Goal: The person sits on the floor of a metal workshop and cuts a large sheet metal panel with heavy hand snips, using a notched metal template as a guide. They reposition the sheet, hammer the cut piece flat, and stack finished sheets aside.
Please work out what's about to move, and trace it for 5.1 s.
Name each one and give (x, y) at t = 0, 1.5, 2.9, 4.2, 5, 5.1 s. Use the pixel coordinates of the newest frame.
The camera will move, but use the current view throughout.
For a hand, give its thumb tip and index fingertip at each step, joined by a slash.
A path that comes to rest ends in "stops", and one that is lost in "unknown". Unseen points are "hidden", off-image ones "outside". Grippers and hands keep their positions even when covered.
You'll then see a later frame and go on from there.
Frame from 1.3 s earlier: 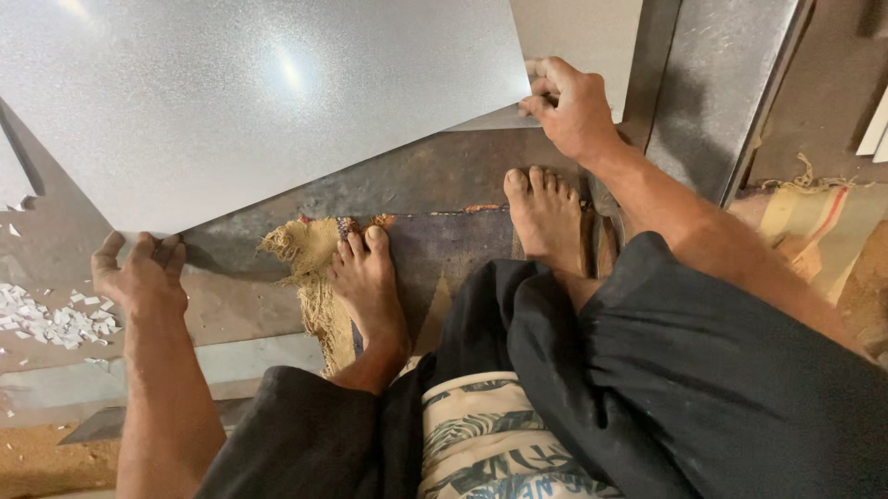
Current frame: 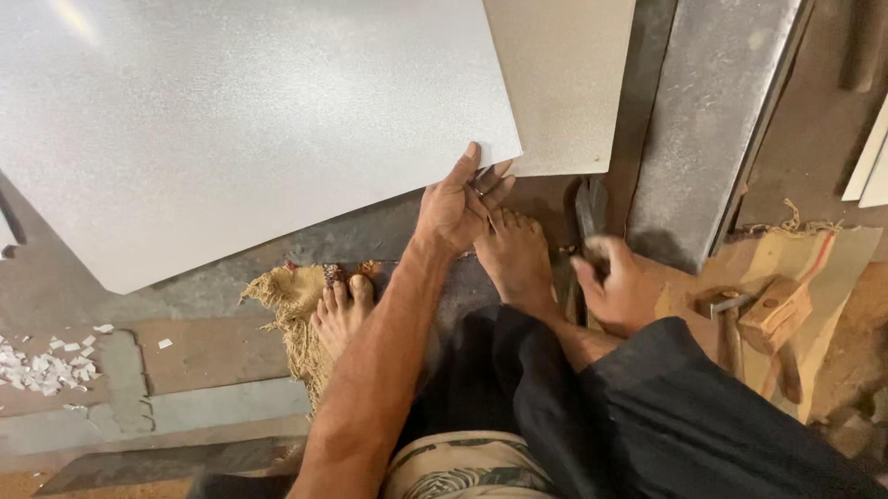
large sheet metal panel: (250, 118) (225, 115) (217, 95) (178, 18) outside outside
heavy hand snips: (584, 229) (539, 176) (536, 156) (510, 98) (497, 53) (498, 53)
left hand: (472, 154)/(485, 156) (471, 126)/(481, 124) (471, 121)/(482, 125) (463, 113)/(476, 112) (463, 105)/(476, 112) (464, 104)/(476, 114)
right hand: (513, 221)/(522, 206) (552, 280)/(554, 269) (546, 266)/(548, 266) (516, 193)/(514, 167) (514, 156)/(510, 127) (514, 154)/(511, 126)

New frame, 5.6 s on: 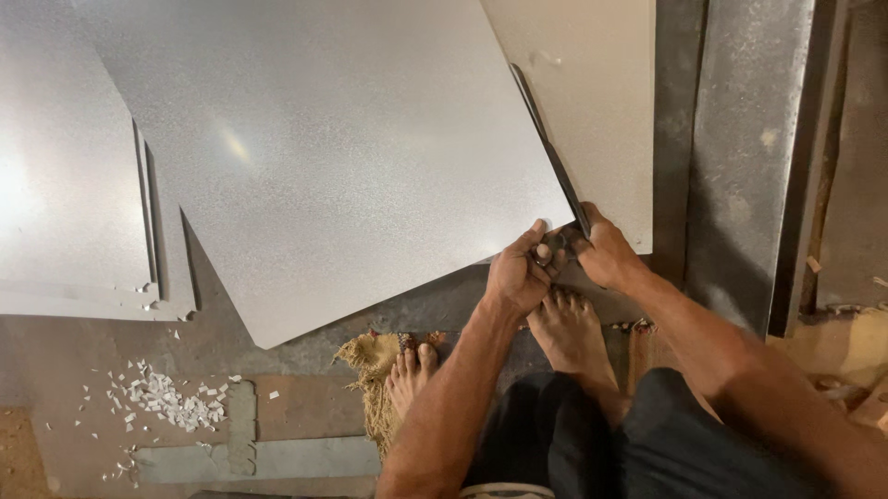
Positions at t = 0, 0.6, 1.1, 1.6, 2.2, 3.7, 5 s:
large sheet metal panel: (326, 146) (319, 138) (314, 130) (316, 120) (318, 123) (284, 100) (284, 100)
heavy hand snips: (558, 164) (568, 151) (560, 142) (554, 123) (535, 112) (597, 207) (457, 342)
thin curled metal trimming: (551, 60) (551, 60) (551, 60) (551, 60) (551, 60) outside hidden
left hand: (536, 224)/(548, 232) (526, 228)/(533, 239) (523, 240)/(531, 253) (524, 235)/(535, 249) (529, 240)/(537, 253) (488, 16)/(491, 19) (185, 281)/(178, 262)
right hand: (570, 234)/(571, 214) (545, 212)/(544, 190) (540, 206)/(539, 174) (537, 180)/(540, 165) (534, 158)/(532, 142) (622, 301)/(634, 293) (460, 279)/(461, 262)

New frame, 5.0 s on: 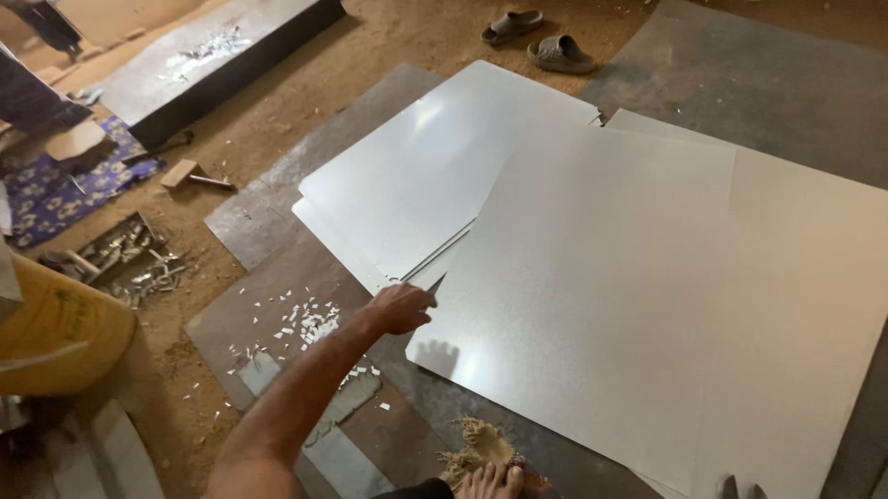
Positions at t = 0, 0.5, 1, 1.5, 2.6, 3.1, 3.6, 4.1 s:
large sheet metal panel: (590, 291) (572, 330) (546, 370) (552, 393) (549, 384) (578, 360) (585, 380) (581, 379)
notched metal template: (347, 398) hidden hidden hidden (340, 356) (643, 465) (635, 473) (634, 473)
left hand: (429, 317)/(433, 305) (415, 371)/(403, 359) (395, 376)/(392, 361) (399, 382)/(396, 358) (332, 359)/(338, 347) (624, 490)/(629, 454) outside/(653, 483) outside/(648, 489)
right hand: (567, 498)/(573, 486) (741, 498)/(739, 495) outside outside outside/(696, 489) outside/(697, 494) outside outside

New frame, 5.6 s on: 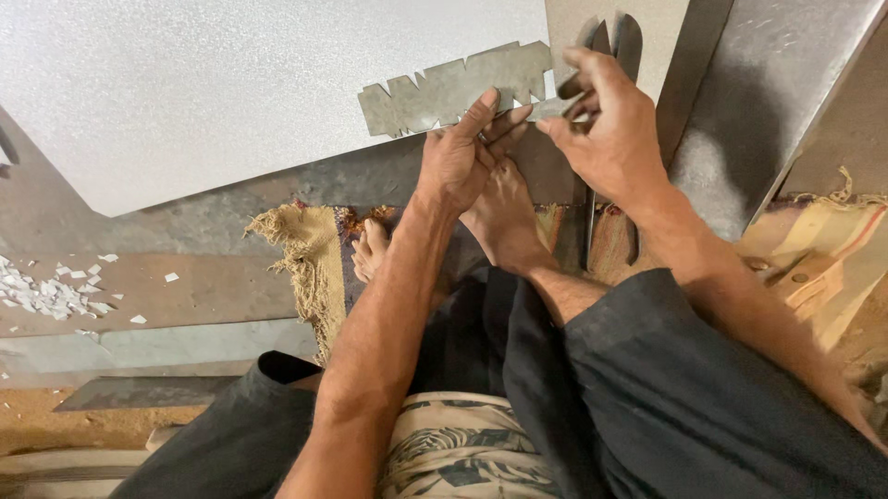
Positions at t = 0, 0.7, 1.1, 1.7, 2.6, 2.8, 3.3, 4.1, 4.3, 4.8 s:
large sheet metal panel: (257, 80) (271, 50) (262, 57) (261, 60) (251, 60) (256, 60) (252, 52) (249, 55) (257, 48) (256, 55)
heavy hand snips: (610, 139) (601, 140) (600, 145) (581, 130) (580, 126) (579, 126) (577, 130) (577, 120) (577, 121) (572, 112)
notched metal template: (455, 90) (470, 66) (473, 66) (471, 60) (473, 59) (472, 59) (476, 47) (475, 46) (489, 29) (490, 30)
left hand: (484, 100)/(496, 101) (501, 74)/(515, 75) (505, 74)/(516, 80) (505, 67)/(516, 73) (507, 65)/(522, 69) (507, 69)/(521, 70) (511, 53)/(526, 51) (517, 49)/(532, 49) (524, 43)/(538, 37) (528, 40)/(541, 43)
right hand: (545, 126)/(571, 60) (580, 229)/(625, 201) (591, 232)/(607, 220) (586, 259)/(583, 192) (565, 225)/(568, 211) (566, 226)/(567, 216) (571, 259)/(575, 199) (567, 245)/(570, 185) (572, 252)/(558, 208) (569, 237)/(562, 196)

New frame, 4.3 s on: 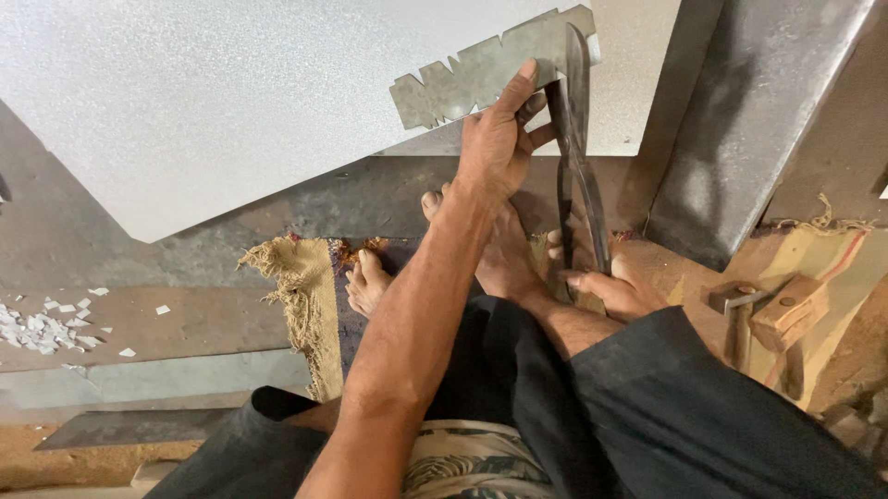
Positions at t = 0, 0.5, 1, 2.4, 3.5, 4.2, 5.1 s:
large sheet metal panel: (271, 86) (269, 92) (256, 84) (283, 87) (296, 50) (249, 94) (252, 115)
heavy hand snips: (576, 152) (571, 143) (565, 139) (558, 137) (580, 82) (552, 174) (565, 156)
notched metal template: (491, 68) (492, 68) (492, 67) (517, 44) outside (429, 82) (433, 83)
left hand: (524, 81)/(537, 75) (528, 78)/(539, 80) (508, 85)/(516, 90) (486, 77)/(501, 81) (535, 20)/(554, 33) (439, 115)/(457, 119) (466, 116)/(483, 118)
right hand: (574, 276)/(560, 234) (571, 262)/(562, 222) (562, 257)/(562, 201) (570, 245)/(563, 193) (563, 204)/(564, 156) (611, 271)/(590, 209) (621, 230)/(587, 172)

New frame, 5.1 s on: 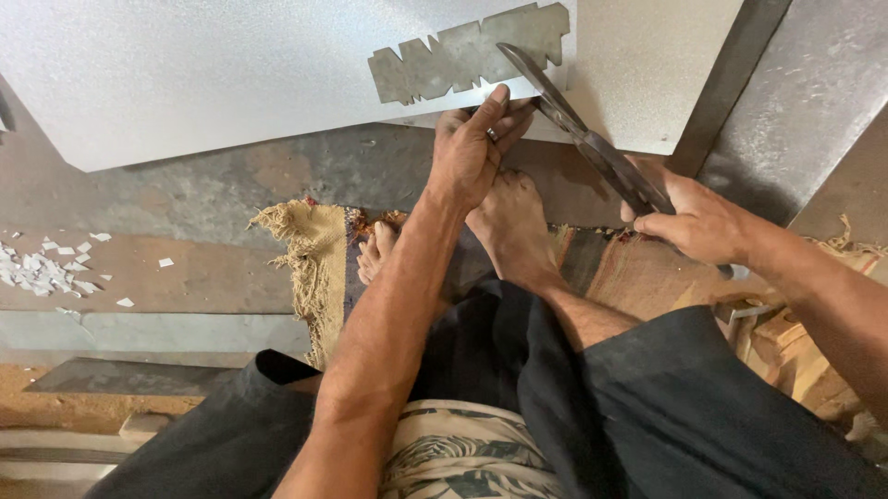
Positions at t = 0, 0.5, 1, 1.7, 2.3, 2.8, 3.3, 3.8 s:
large sheet metal panel: (277, 67) (278, 41) (270, 1) outside outside (244, 112) (271, 117) (254, 119)
heavy hand snips: (594, 146) (587, 147) (582, 115) (652, 29) (625, 170) (551, 179) (552, 160) (549, 166)
notched metal template: (469, 54) (479, 45) (492, 29) outside (467, 35) (371, 102) stops
left hand: (498, 93)/(515, 97) (506, 70)/(526, 73) (468, 61)/(495, 60) outside (425, 71)/(436, 75) (337, 125)/(350, 137) (349, 128)/(358, 140) (451, 147)/(421, 133)
right hand: (642, 227)/(614, 165) (609, 262)/(596, 190) (572, 220)/(561, 203) (580, 119)/(570, 119) (634, 247)/(611, 192) (555, 231)/(529, 203) (595, 210)/(584, 181) (582, 196)/(590, 206)

